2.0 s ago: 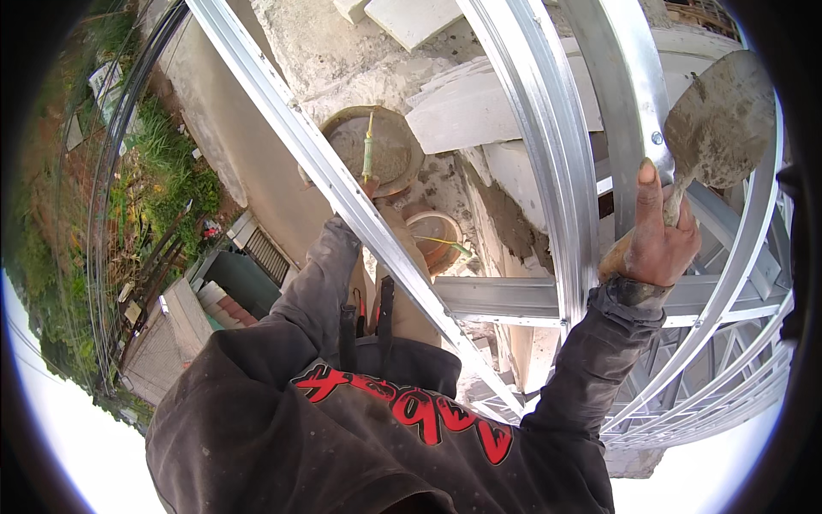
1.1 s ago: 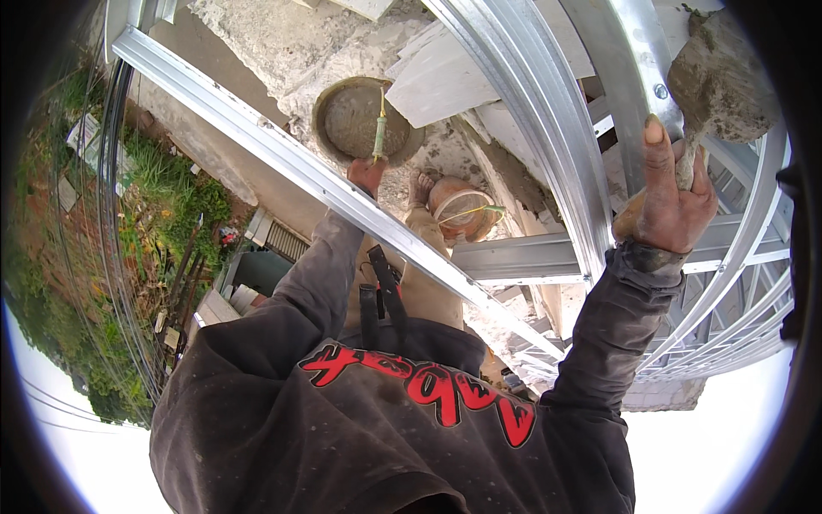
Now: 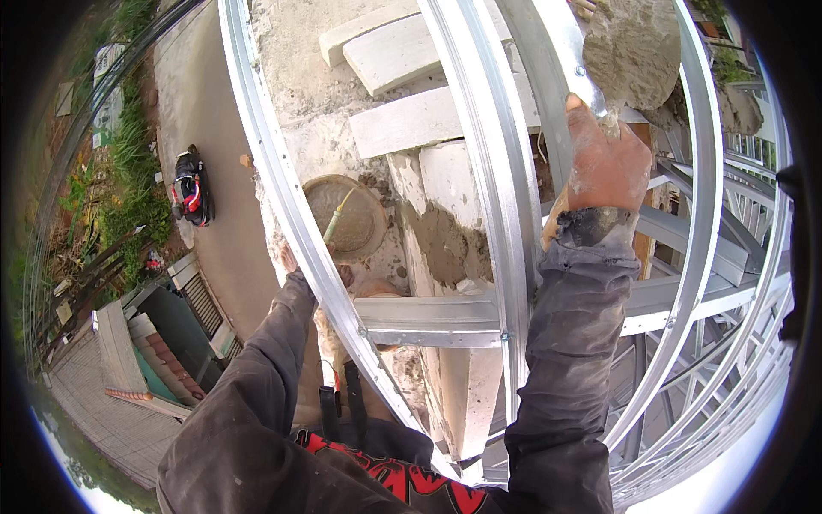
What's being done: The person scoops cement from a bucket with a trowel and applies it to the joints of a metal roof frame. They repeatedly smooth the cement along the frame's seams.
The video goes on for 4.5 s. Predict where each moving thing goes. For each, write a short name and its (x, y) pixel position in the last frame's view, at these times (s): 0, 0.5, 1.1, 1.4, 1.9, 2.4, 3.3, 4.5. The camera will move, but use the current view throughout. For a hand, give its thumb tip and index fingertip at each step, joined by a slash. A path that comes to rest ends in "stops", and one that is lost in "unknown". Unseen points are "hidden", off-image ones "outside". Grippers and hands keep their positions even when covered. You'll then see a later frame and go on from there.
cement trowel with wooden handle: (623, 77) (605, 68) (592, 65) (624, 56) (419, 350) (352, 278) (355, 239) (339, 226)
left hand: (329, 260)/(322, 264) (276, 221)/(291, 220) (337, 208)/(288, 189) (325, 151)/(322, 125) (331, 142)/(318, 137) (313, 144)/(306, 112) (316, 265)/(296, 254) (318, 268)/(303, 256)
right hand: (573, 97)/(592, 130) (559, 106)/(577, 134) (551, 101)/(570, 119) (571, 80)/(604, 103) (366, 388)/(377, 398) (339, 306)/(351, 306) (347, 259)/(357, 257) (334, 252)/(343, 247)

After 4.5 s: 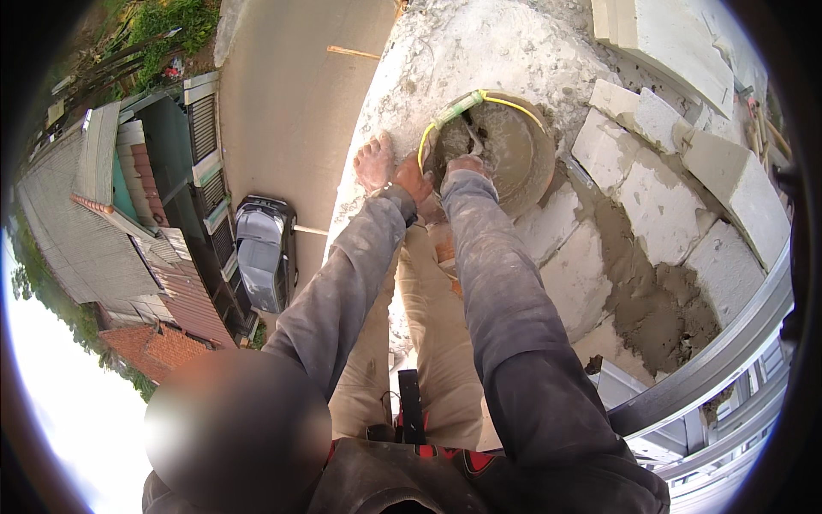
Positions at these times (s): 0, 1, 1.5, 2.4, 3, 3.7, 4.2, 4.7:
cement trowel with wooden handle: (475, 141) (488, 128) (472, 132) (474, 196) (451, 155) (485, 180) (466, 156) (523, 183)
left hand: (423, 179)/(407, 150) (430, 185)/(406, 152) (421, 188)/(391, 141) (418, 174)/(389, 140) (423, 158)/(407, 152) (418, 168)/(404, 154) (413, 175)/(408, 157) (422, 175)/(394, 138)
right hand: (451, 170)/(461, 168) (490, 149)/(492, 146) (448, 184)/(461, 177) (454, 222)/(461, 219) (443, 176)/(435, 186) (457, 215)/(465, 216) (469, 169)/(459, 173) (493, 206)/(492, 215)

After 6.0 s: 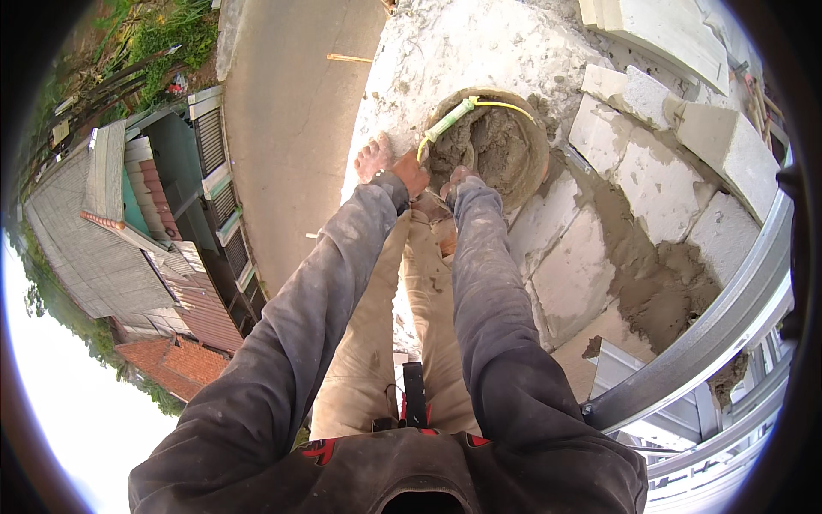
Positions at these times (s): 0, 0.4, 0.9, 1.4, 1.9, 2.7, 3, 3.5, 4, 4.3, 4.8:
cement trowel with wooden handle: (467, 154) (459, 173) (523, 184) (477, 168) (492, 190) (451, 164) (452, 157) (455, 177) (433, 281) (628, 468) hidden
left hand: (420, 177)/(407, 164) (412, 172)/(384, 134) (415, 175)/(393, 136) (419, 171)/(388, 132) (422, 169)/(411, 161) (419, 173)/(408, 158) (427, 183)/(405, 155) (407, 146)/(407, 122) (299, 103)/(272, 33) unknown
right hand: (461, 184)/(465, 189) (459, 197)/(464, 198) (460, 213)/(464, 210) (454, 212)/(451, 202) (478, 211)/(482, 212) (450, 188)/(459, 193) (446, 182)/(458, 189) (428, 224)/(446, 219) (419, 372)/(427, 345) outside/(587, 482) unknown

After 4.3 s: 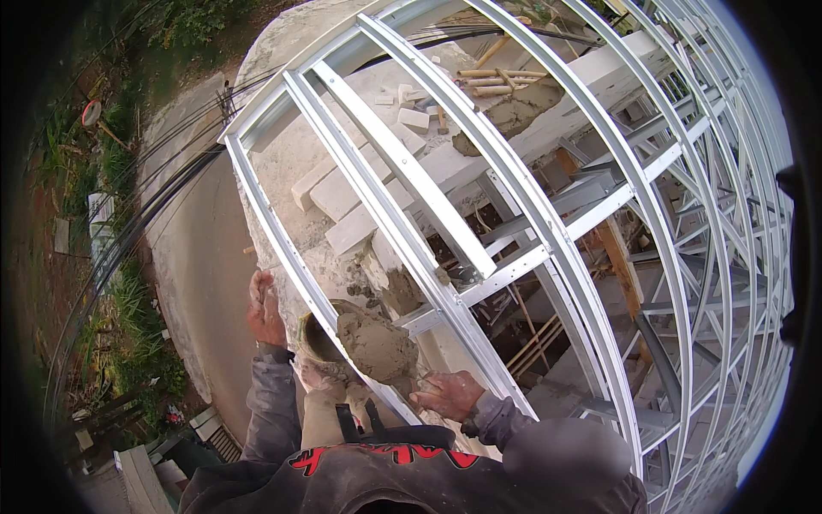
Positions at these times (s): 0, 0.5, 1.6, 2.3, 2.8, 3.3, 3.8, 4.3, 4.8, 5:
cement trowel with wooden handle: (383, 356) (520, 245) (619, 54) (600, 71) (594, 72) (590, 74) (602, 48) (605, 55) (601, 168) (505, 244)
left hand: (269, 295)/(256, 275) (414, 252)/(392, 218) (413, 249)/(406, 215) (414, 254)/(408, 218) (413, 253)/(408, 218) (413, 253)/(408, 217) (413, 252)/(410, 219) (416, 256)/(410, 222) (421, 249)/(410, 213) (400, 249)/(388, 213)
right hand: (415, 400)/(424, 388) (536, 299)/(545, 317) (621, 66)/(612, 74) (600, 88)/(612, 93) (598, 88)/(608, 95) (601, 86)/(609, 103) (616, 77)/(624, 78) (624, 74)/(622, 71) (595, 209)/(586, 213) (506, 300)/(498, 301)

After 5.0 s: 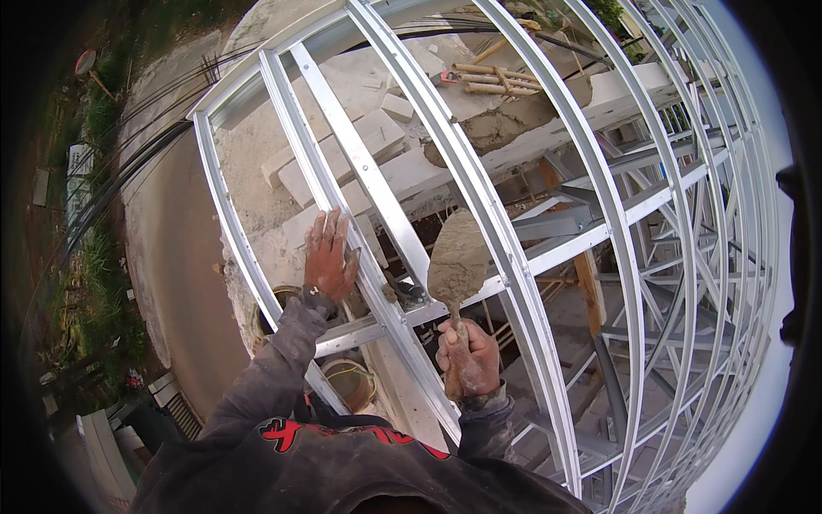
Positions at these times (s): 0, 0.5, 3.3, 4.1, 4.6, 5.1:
cement trowel with wooden handle: (457, 274) (294, 373) (286, 330) (299, 342) (488, 134) (509, 126)
left hand: (353, 256)/(344, 217) (274, 262)/(270, 249) (267, 224)/(259, 223) (263, 254)/(228, 231) (264, 267)/(232, 256) (263, 274)/(232, 261)
right hand: (449, 333)/(442, 330) (306, 410)/(313, 409) (290, 351)/(296, 355) (307, 396)/(315, 382) (496, 173)/(470, 178) (526, 156)/(501, 163)

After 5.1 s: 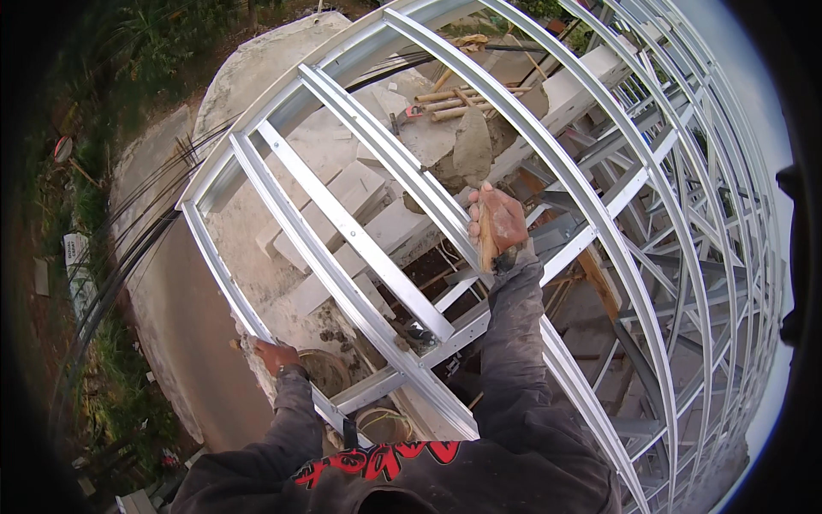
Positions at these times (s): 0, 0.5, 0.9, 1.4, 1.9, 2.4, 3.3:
cement trowel with wooden handle: (475, 161) (498, 154) (505, 169) (518, 147) (479, 156) (524, 181) (522, 168)
right hand: (497, 185)/(476, 198) (508, 170)/(509, 195) (511, 186)/(525, 210) (535, 175)/(547, 175) (499, 152)/(501, 152) (565, 201)/(566, 192) (533, 183)/(532, 184)

